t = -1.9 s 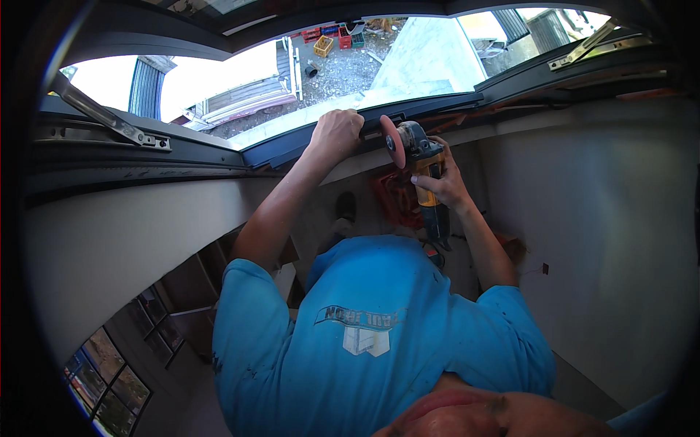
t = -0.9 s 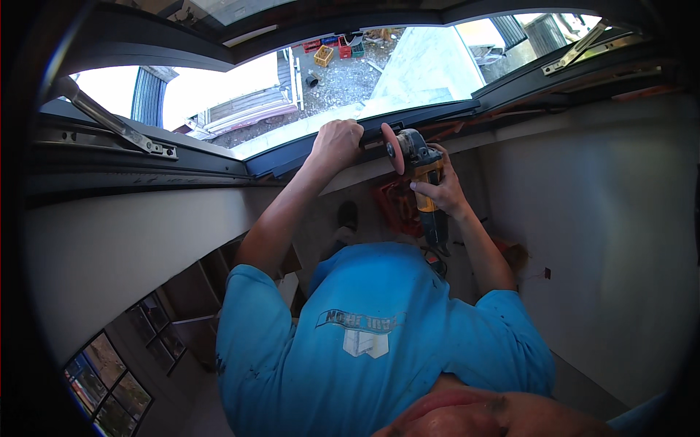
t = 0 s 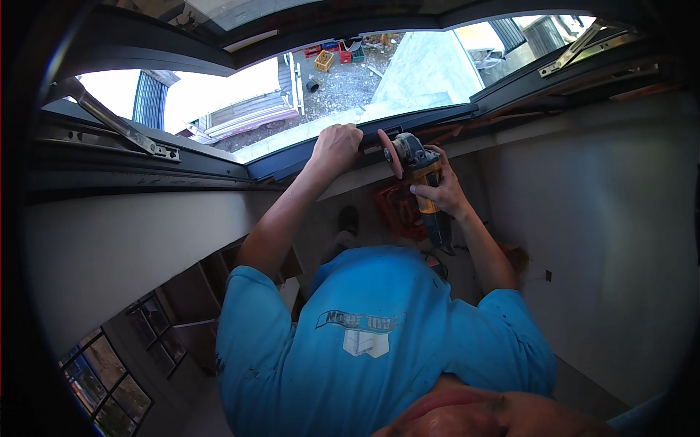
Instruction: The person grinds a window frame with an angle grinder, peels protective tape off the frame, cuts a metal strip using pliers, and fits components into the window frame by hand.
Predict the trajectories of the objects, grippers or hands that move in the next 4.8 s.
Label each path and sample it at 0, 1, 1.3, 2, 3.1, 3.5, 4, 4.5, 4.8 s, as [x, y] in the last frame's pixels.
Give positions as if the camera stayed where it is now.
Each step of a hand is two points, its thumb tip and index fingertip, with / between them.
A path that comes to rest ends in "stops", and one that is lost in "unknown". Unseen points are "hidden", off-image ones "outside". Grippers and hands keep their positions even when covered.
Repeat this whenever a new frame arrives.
yellow and black angle grinder: [424, 187] [436, 196] [465, 220] [514, 261] [431, 200] stops
long black metal strip: [370, 134] [372, 132] [376, 130] [370, 165] [345, 318] [346, 314] [347, 303] [345, 292] [353, 277]
left hand: [358, 150]/[353, 144] [358, 153]/[350, 144] [355, 152]/[346, 139] [347, 221]/[333, 213] [357, 342]/[350, 345] [356, 336]/[350, 339] [355, 327]/[346, 327] [350, 316]/[339, 313] [356, 303]/[346, 303]
right hand: [414, 189]/[426, 148] [426, 195]/[439, 156] [481, 218]/[460, 191] [509, 256]/[490, 243] [419, 208]/[421, 202] [413, 216]/[425, 202] [415, 218]/[428, 206] [420, 222]/[433, 213] [420, 251]/[429, 240]

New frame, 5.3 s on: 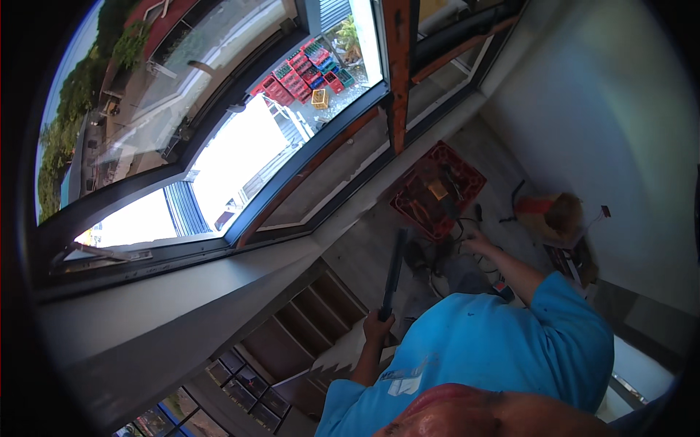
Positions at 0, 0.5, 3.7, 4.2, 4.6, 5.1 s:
long black metal strip: [390, 287] [421, 247] hidden hidden hidden hidden
left hand: [394, 315]/[384, 314] [404, 285]/[394, 277] unknown
right hand: [462, 243]/[468, 235] [482, 212]/[484, 202] unknown

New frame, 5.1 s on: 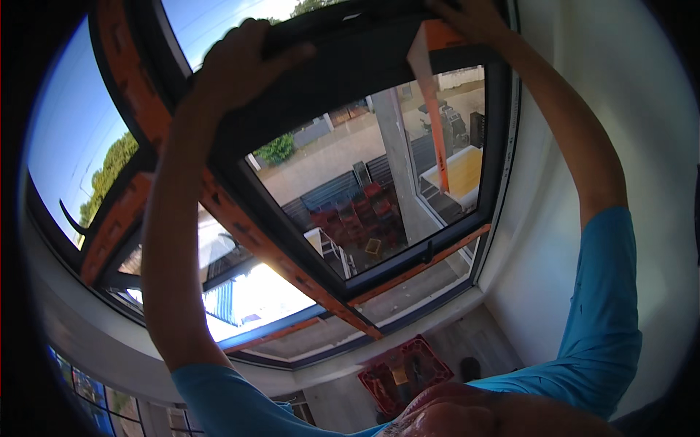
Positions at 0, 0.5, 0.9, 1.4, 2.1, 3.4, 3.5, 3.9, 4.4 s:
long black metal strip: [334, 19] [352, 25] [363, 29] [356, 27] [363, 32] [352, 34] [354, 33] [347, 38] [340, 47]
black-framed window sash with handle: [246, 11] [246, 11] [246, 11] [246, 11] [246, 11] [246, 11] [246, 11] outside outside
left hand: [303, 56]/[270, 31] [360, 87]/[306, 27] [359, 84]/[308, 28] [351, 87]/[301, 31] [358, 89]/[309, 30] [372, 78]/[314, 22] [369, 79]/[312, 23] [360, 79]/[315, 24] [346, 85]/[310, 42]
right hand: [433, 4]/outside [398, 12]/outside [405, 15]/[406, 1] [404, 10]/outside outside outside outside outside outside

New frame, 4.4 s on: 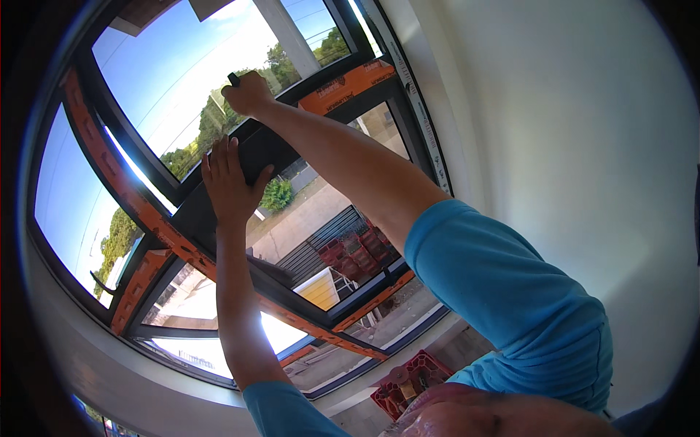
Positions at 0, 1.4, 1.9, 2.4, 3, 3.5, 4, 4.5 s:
long black metal strip: [257, 137] hidden [373, 279] [390, 273] [389, 275] [378, 287] stops
left hand: [270, 164]/[235, 141] [267, 162]/[228, 127] [353, 286]/[339, 272] [367, 295]/[359, 291] stops

